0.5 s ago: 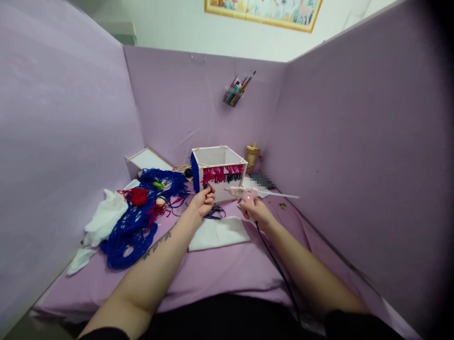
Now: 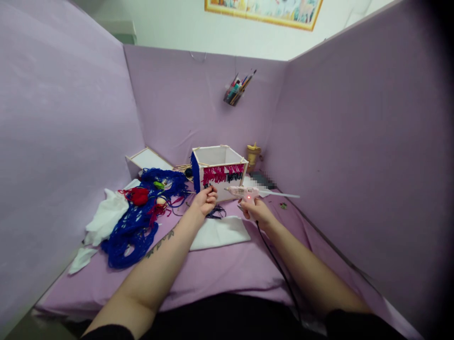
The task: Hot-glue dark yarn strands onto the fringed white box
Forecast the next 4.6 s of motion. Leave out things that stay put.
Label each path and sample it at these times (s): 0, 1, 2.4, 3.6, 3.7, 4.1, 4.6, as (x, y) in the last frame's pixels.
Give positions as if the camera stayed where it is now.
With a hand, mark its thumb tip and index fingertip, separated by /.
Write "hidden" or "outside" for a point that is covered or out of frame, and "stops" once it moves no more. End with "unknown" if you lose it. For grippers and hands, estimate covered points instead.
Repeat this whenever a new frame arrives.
pink hot glue gun: (245, 193) hidden (226, 187) (247, 205) (247, 205) (249, 208) (254, 209)
left hand: (212, 188)/(212, 188) (209, 190)/(211, 189) (211, 192)/(211, 191) (209, 213)/(212, 216) (209, 212)/(211, 215) (210, 206)/(213, 208) (206, 208)/(208, 209)

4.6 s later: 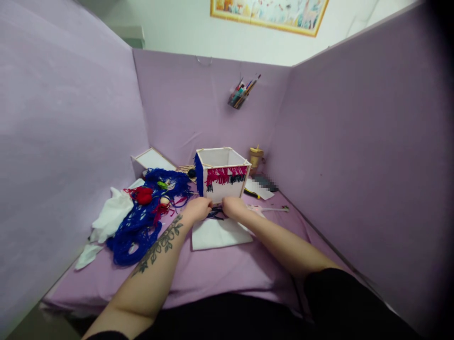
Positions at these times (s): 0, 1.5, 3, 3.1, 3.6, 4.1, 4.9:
dark yarn strand: (216, 207) (227, 198) stops
left hand: (209, 208)/(211, 210) (229, 200)/(228, 199) (229, 198)/(227, 199) (231, 200)/(229, 201) (228, 201)/(228, 201) (228, 203)/(230, 203) (230, 201)/(222, 199)
right hand: (221, 208)/(222, 209) (227, 200)/(230, 204) (230, 198)/(232, 199) (230, 197)/(232, 198) (229, 200)/(231, 198) (229, 201)/(230, 200) (228, 202)/(228, 201)

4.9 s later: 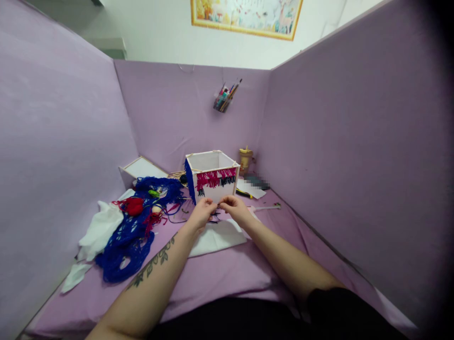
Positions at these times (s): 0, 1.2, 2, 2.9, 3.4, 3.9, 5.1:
left hand: (221, 204)/(214, 203) (221, 202)/(215, 201) (217, 199)/(215, 199) (220, 201)/(218, 202) (215, 197)/(212, 198) (214, 201)/(212, 195) (215, 206)/(216, 208)
right hand: (219, 205)/(219, 205) (223, 202)/(222, 204) (221, 204)/(221, 202) (222, 204)/(223, 206) (226, 204)/(224, 205) (227, 205)/(226, 206) (228, 205)/(228, 207)

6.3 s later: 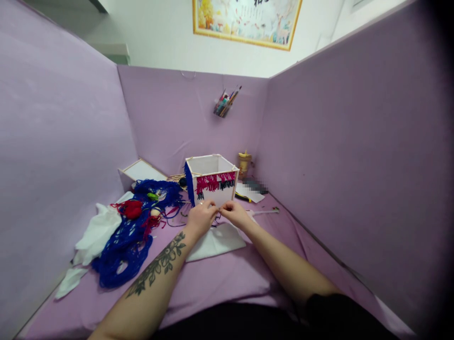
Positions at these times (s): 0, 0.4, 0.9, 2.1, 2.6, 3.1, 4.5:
pink hot glue gun: (248, 214) (248, 214) (248, 214) (248, 214) (248, 214) (244, 213) (238, 204)
right hand: (220, 211)/(222, 215) (221, 207)/(222, 209) (221, 206)/(222, 208) (221, 205)/(222, 208) (224, 201)/(222, 201) (244, 222)/(251, 216) (236, 217)/(237, 216)

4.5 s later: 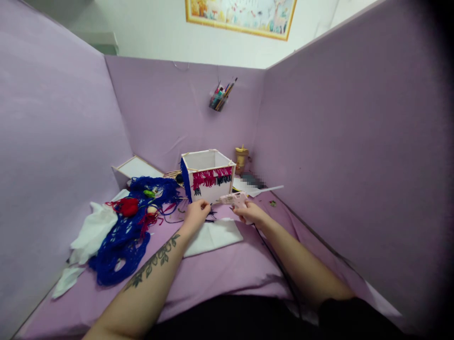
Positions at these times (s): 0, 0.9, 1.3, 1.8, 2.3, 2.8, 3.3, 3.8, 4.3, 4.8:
pink hot glue gun: (235, 199) (235, 201) (235, 200) (235, 200) (244, 193) (245, 192) (243, 192) (243, 193) (227, 191) (218, 190)
dark yarn strand: (212, 203) (214, 203) (214, 203) (214, 203) (213, 202) (203, 190) (199, 191) stops
left hand: (209, 207)/(210, 208) (214, 207)/(214, 211) (213, 206)/(214, 210) (215, 204)/(213, 210) (213, 203)/(212, 207) (207, 193)/(207, 194) (204, 191)/(204, 192) (203, 190)/(202, 192) (200, 193)/(202, 192) (202, 194)/(202, 193)
right hand: (233, 212)/(234, 211) (232, 212)/(236, 215) (232, 212)/(236, 215) (231, 212)/(235, 213) (236, 205)/(240, 208) (238, 204)/(241, 207) (237, 205)/(239, 207) (236, 205)/(239, 209) (225, 203)/(228, 204) (215, 199)/(214, 198)

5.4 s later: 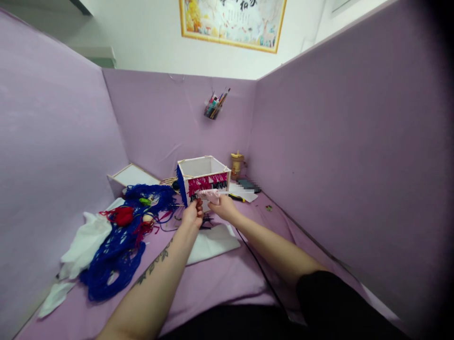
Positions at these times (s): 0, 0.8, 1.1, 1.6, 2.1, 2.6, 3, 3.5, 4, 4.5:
pink hot glue gun: (211, 195) (211, 195) (218, 196) (242, 194) (232, 204) (237, 214) (238, 215) stops
left hand: (199, 201)/(199, 201) (199, 199)/(198, 200) (204, 205)/(204, 205) (198, 217)/(200, 218) (201, 226)/(203, 228) (201, 215)/(200, 217) (196, 220)/(200, 219) (198, 212)/(202, 211) (196, 206)/(197, 205) (201, 217)/(199, 221)
right hand: (210, 205)/(209, 204) (209, 204)/(210, 204) (215, 205)/(217, 206) (237, 203)/(239, 206) (230, 212)/(234, 214) (235, 221)/(239, 219) (239, 220)/(247, 222) (207, 213)/(207, 207) (205, 209)/(202, 205) (209, 202)/(208, 203)

